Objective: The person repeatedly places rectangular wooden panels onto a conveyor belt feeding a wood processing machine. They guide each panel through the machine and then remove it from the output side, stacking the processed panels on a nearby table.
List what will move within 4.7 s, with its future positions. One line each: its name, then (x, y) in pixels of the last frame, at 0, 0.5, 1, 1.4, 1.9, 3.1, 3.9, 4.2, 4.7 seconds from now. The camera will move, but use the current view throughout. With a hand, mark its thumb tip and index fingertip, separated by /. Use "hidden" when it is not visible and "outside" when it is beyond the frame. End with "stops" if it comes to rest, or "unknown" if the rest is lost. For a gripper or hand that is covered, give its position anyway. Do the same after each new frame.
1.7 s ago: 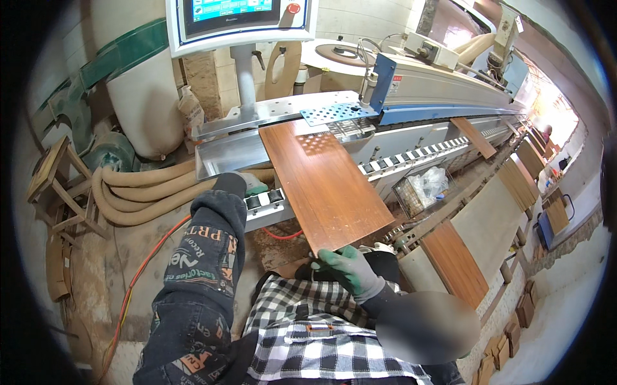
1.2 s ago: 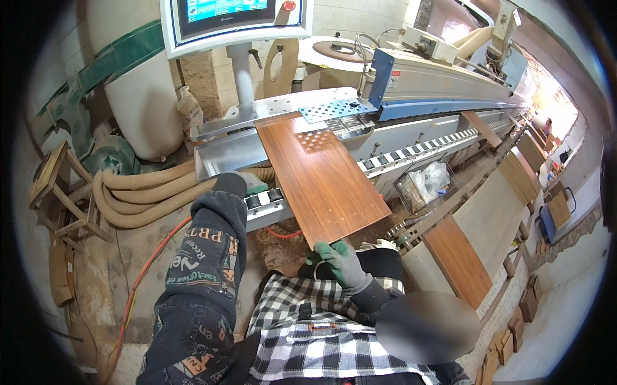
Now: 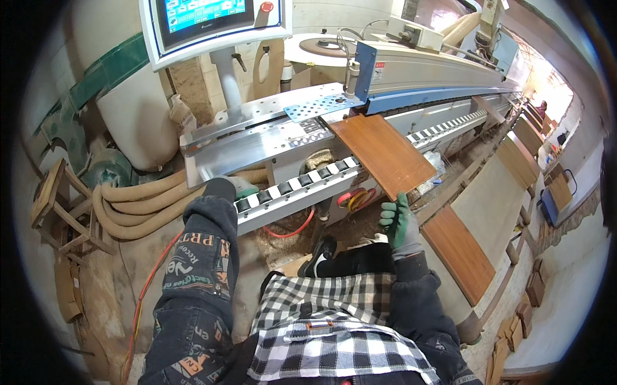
brown wooden panel: (383, 152) (461, 132) stops
brown wooden panel: (459, 252) (459, 252) (460, 259) (461, 275) (388, 202) (302, 175) (377, 155) (470, 118) (470, 118)
right hand: (398, 201)/(395, 194) (477, 283)/(492, 294) (476, 300)/(475, 304) (461, 325)/(463, 319) (425, 264)/(426, 253) (317, 240)/(312, 240) (389, 206)/(374, 210) (418, 204)/(403, 211) (474, 298)/(481, 305)

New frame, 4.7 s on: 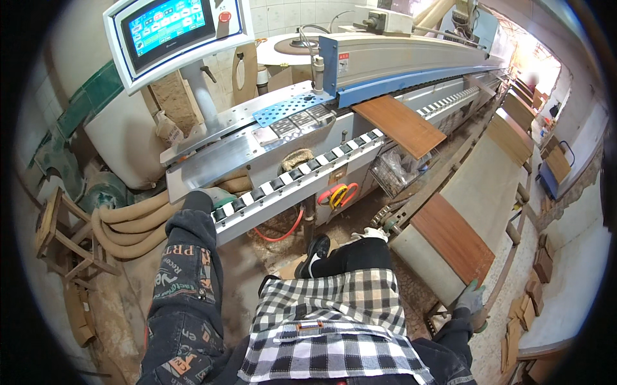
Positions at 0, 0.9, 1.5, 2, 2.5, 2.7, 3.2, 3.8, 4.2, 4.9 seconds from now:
brown wooden panel: (453, 238) (457, 260) (365, 186) (272, 184) (264, 183) (280, 175) (325, 158) (452, 96) stops
brown wooden panel: hidden (450, 239) (450, 239) (450, 239) (450, 239) (450, 239) (450, 239) (450, 239) (455, 240) (457, 271)
right hand: (475, 281)/(484, 287) (474, 305)/(472, 300) (413, 244)/(414, 227) (297, 246)/(289, 236) (285, 252)/(282, 243) (302, 241)/(299, 233) (353, 209)/(343, 205) (449, 250)/(457, 245) (480, 280)/(481, 287) (472, 318)/(469, 315)

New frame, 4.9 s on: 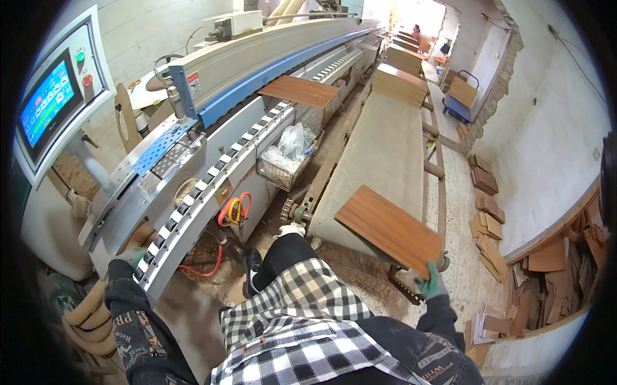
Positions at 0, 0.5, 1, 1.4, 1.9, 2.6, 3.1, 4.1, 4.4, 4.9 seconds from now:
brown wooden panel: (389, 229) (343, 195) (192, 217) (146, 228) (156, 219) (216, 164) (329, 53) stops
left hand: (147, 246)/(145, 259) (152, 246)/(151, 248) (159, 245)/(157, 246) (159, 248)/(159, 251) (155, 246)/(159, 251) (178, 238)/(175, 230) (165, 243)/(158, 240) (162, 244)/(156, 242) (166, 242)/(160, 238) (170, 245)/(164, 239)
right hand: (430, 262)/(426, 261) (391, 249)/(384, 241) (251, 245)/(246, 237) (206, 276)/(198, 264) (212, 269)/(206, 261) (254, 205)/(243, 209) (316, 233)/(312, 249) (275, 252)/(282, 253) (280, 253)/(286, 254) (272, 253)/(278, 253)

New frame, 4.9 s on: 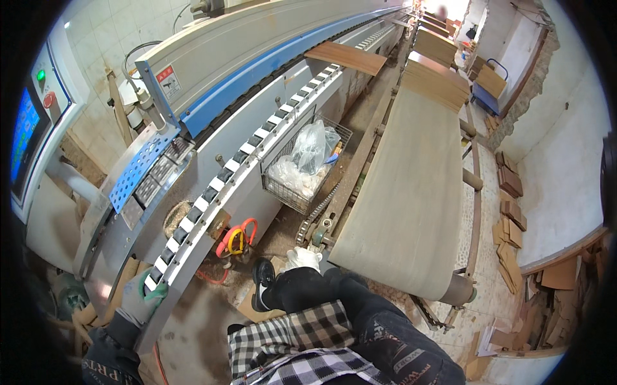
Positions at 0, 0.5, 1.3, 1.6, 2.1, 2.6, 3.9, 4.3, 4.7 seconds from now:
right hand: (287, 262)/(294, 261) (285, 262)/(291, 258) (289, 257)/(290, 254) (287, 259)/(290, 255) (299, 255)/(293, 255) (284, 259)/(285, 257) (278, 264)/(288, 254) (289, 255)/(289, 251) (284, 264)/(294, 255)

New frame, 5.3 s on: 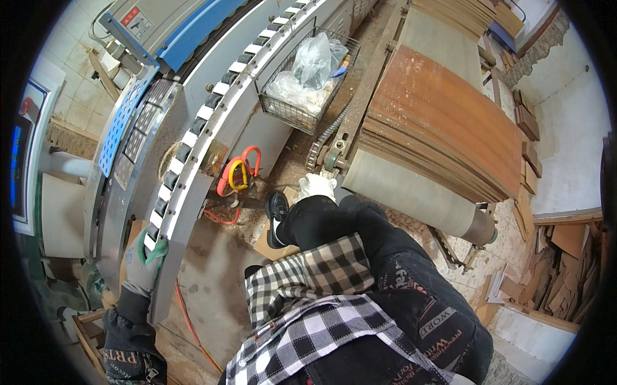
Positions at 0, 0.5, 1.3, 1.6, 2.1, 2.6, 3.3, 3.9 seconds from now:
brown wooden panel: (448, 114) (448, 114) (456, 171) (452, 149) (444, 156) (161, 315) (94, 281) outside
left hand: (163, 243)/(156, 233) (168, 237)/(163, 227) (128, 265)/(118, 263) (127, 259)/(125, 258) (120, 249)/(114, 243) (186, 311)/(148, 290) (144, 255)/(126, 247) (156, 220)/(128, 210)
right hand: (297, 194)/(306, 186) (368, 213)/(367, 204) (428, 195)/(440, 180) (470, 179)/(446, 172) (452, 183)/(444, 175) (236, 237)/(229, 235) (320, 197)/(301, 192) (419, 172)/(447, 144)

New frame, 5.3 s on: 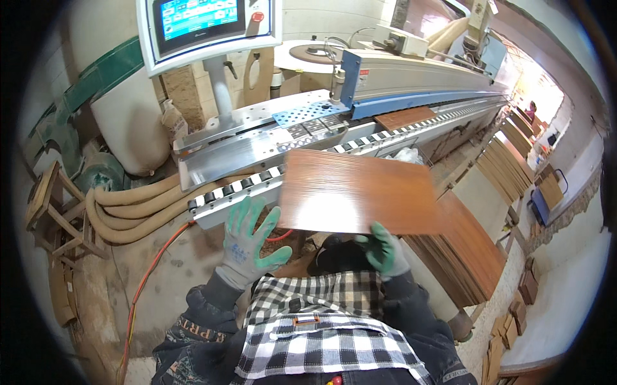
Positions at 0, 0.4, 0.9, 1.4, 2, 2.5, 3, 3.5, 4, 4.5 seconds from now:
brown wooden panel: (359, 193) (271, 173) (264, 152) (266, 152) (267, 149) (266, 150) (292, 144) (329, 132) stops
brown wooden panel: (472, 239) (472, 239) (476, 236) (476, 237) (457, 243) (455, 244) (455, 246) (439, 236) (278, 186) (257, 149)
left hand: (284, 247)/(271, 208) (220, 220)/(208, 199) (215, 187)/(205, 169) (212, 186)/(203, 167) (217, 192)/(206, 170) (212, 193)/(205, 173) (246, 179)/(237, 160) (271, 167)/(259, 147) (243, 237)/(230, 206) (227, 189)/(216, 168)
right hand: (377, 225)/(365, 221) (296, 193)/(283, 191) (429, 238)/(451, 225) (430, 262)/(440, 254) (460, 267)/(450, 265) (470, 275)/(461, 270) (474, 279)/(466, 274) (460, 266)/(455, 261) (325, 205)/(315, 202) (398, 217)/(408, 203)

